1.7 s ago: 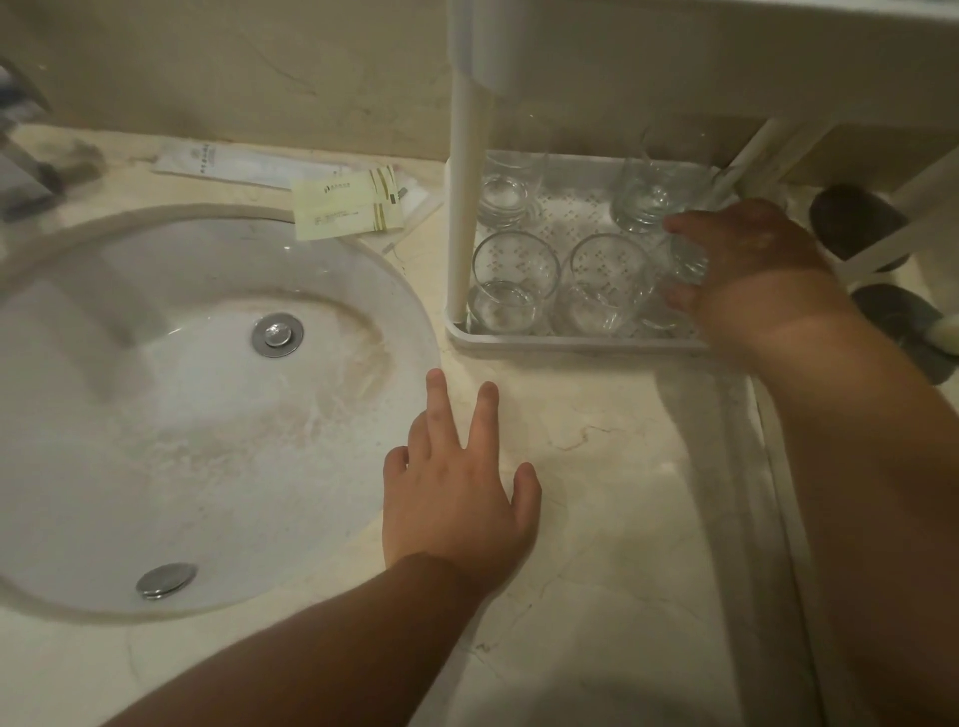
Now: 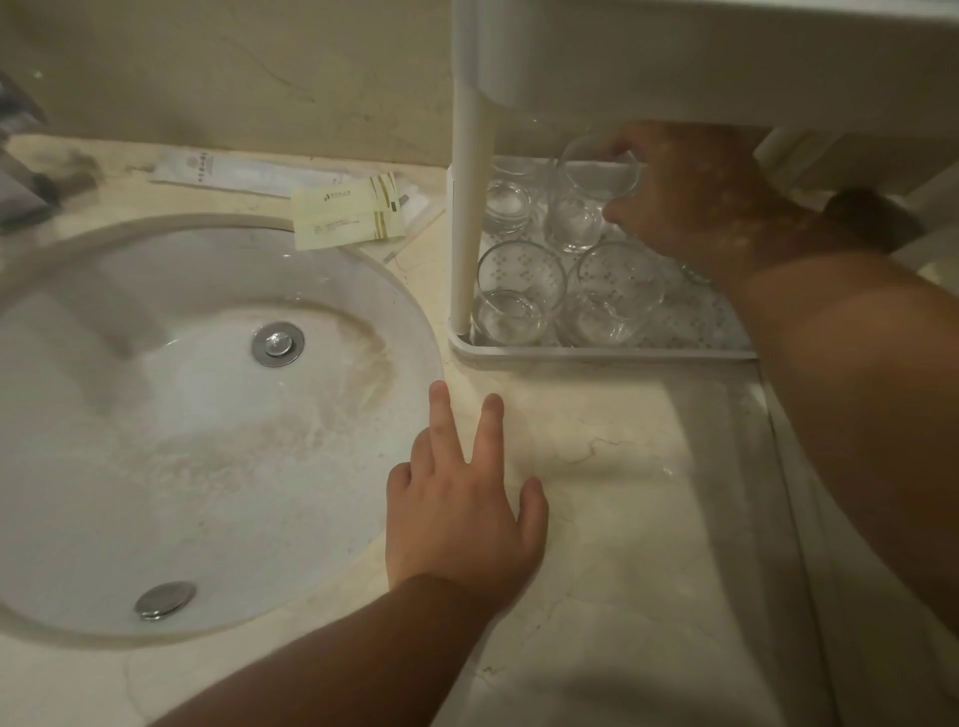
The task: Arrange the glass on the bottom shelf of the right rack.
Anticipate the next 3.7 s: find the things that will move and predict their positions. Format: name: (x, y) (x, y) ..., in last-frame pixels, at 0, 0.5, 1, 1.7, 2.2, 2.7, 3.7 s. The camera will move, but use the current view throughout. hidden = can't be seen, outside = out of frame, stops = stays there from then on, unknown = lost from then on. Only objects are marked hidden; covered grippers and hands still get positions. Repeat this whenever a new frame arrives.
green-tinted drinking glass: (654, 203) (654, 203) (661, 211) (663, 248) (680, 283) (689, 312) (678, 318)
green-tinted drinking glass: hidden (722, 285) (722, 285) (722, 285) hidden hidden (696, 214)

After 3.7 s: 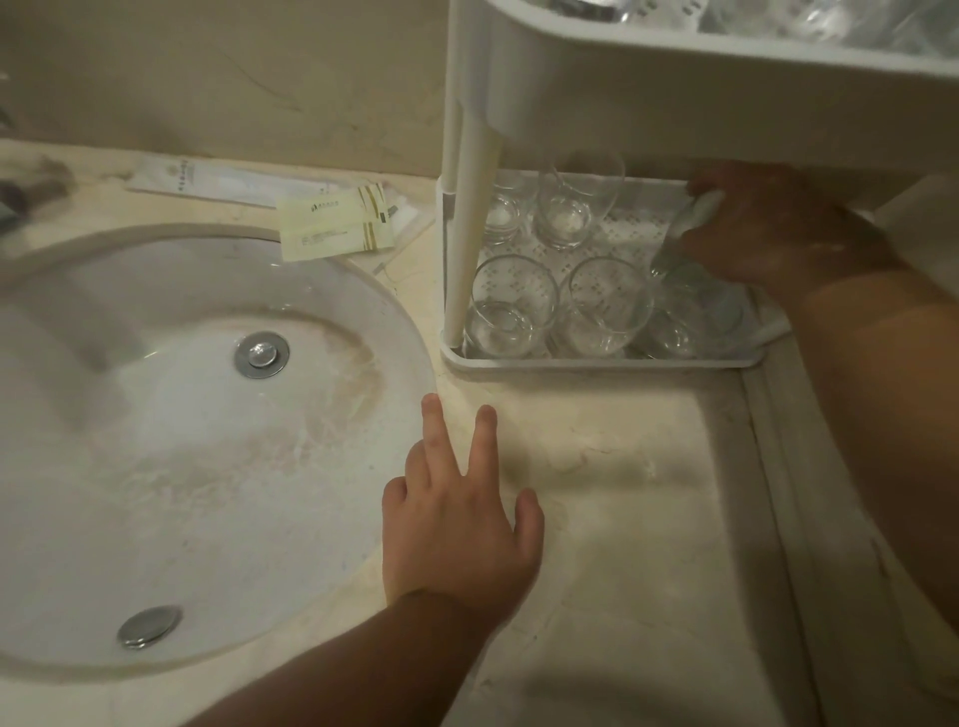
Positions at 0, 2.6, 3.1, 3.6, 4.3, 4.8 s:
clear drinking glass: (506, 202) hidden hidden (505, 241) (516, 233) (516, 233)

